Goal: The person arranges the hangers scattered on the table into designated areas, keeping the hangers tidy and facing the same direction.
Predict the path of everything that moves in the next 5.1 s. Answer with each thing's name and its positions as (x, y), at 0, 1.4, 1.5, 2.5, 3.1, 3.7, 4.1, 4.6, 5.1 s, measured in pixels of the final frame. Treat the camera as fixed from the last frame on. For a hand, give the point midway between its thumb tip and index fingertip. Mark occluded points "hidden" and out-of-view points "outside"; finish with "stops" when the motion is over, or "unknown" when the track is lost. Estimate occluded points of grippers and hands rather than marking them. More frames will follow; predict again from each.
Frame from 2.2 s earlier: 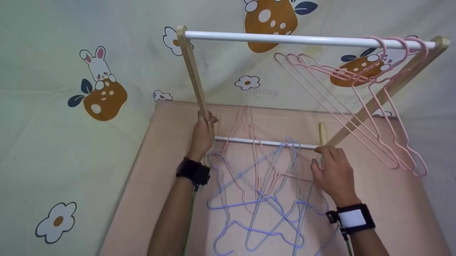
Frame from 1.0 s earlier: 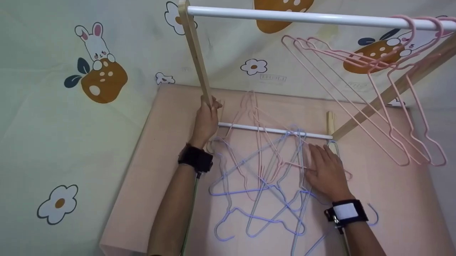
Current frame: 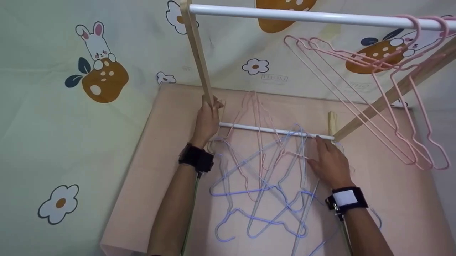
pink hanger: (298, 139) (311, 131) (312, 131) (313, 125) (314, 120) (315, 116) (316, 115) (308, 110) (301, 113)
right hand: (311, 150) (320, 142) (322, 143) (327, 138) (329, 133) (331, 134) (332, 132) (321, 128) (313, 130)

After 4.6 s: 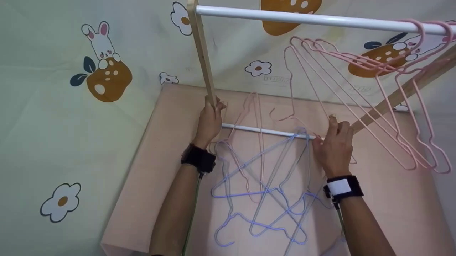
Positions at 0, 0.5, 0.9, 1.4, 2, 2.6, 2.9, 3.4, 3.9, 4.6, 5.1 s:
pink hanger: (311, 111) (304, 114) (303, 116) (312, 120) (350, 100) (355, 90) (346, 90) (345, 87) (348, 90) stops
blue hanger: (328, 223) (328, 223) (328, 223) (328, 223) (328, 223) (328, 223) (328, 223) (328, 223) (328, 223) (328, 223) (318, 215)
right hand: (324, 128) (316, 131) (316, 134) (328, 144) (375, 136) (390, 116) (384, 118) (393, 125) (392, 161) (286, 196) (286, 182)

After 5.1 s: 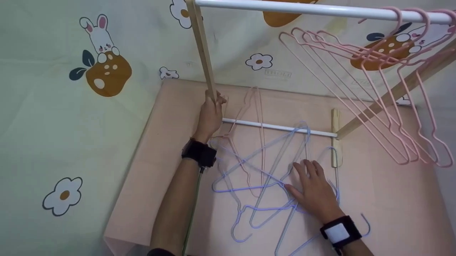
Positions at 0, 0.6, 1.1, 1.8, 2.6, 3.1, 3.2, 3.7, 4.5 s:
pink hanger: (250, 139) (250, 139) (250, 139) (248, 137) (248, 138) (247, 136) (248, 134) (256, 128) (266, 105)
blue hanger: (252, 186) (256, 174) (253, 180) stops
blue hanger: (319, 207) (315, 189) stops
right hand: (287, 177) (286, 145) (257, 126) (237, 141) (241, 143) (244, 143) (245, 143) (251, 138) (261, 119)

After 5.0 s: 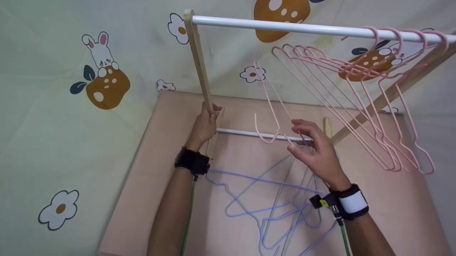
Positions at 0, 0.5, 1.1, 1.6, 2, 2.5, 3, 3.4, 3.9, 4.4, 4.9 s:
pink hanger: (286, 128) (300, 132) (313, 117) (328, 90) (330, 93) (327, 96) (322, 93) stops
left hand: (215, 111) (215, 111) (214, 111) (214, 111) (214, 112) (214, 112) (214, 112) (214, 112) (213, 112) (213, 111) (222, 138)
right hand: (287, 140) (301, 147) (334, 134) (354, 102) (353, 104) (350, 102) (355, 110) (311, 150) (322, 153) (334, 136) (333, 141)

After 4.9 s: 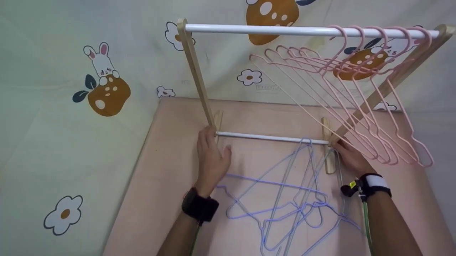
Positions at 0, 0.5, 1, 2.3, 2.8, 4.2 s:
blue hanger: (321, 208) (321, 208) (323, 205) (282, 179) (255, 146) (200, 80)
left hand: (221, 140) (312, 243) (305, 236) (254, 198) (225, 176) (153, 122)

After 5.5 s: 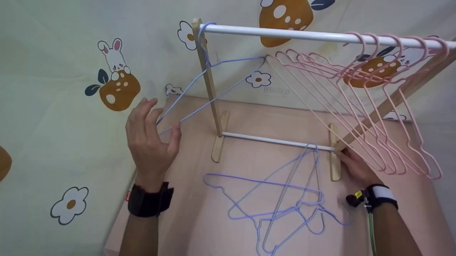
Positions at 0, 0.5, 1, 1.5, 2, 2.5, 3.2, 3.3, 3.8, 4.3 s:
blue hanger: (262, 196) (262, 196) (262, 196) (262, 195) (263, 193) (267, 183) (249, 144) (245, 139) (225, 113) (210, 86)
left hand: (167, 118) (227, 162) (237, 194) (236, 193) (230, 201) (231, 194) (213, 166) (207, 159) (182, 142) (172, 122)

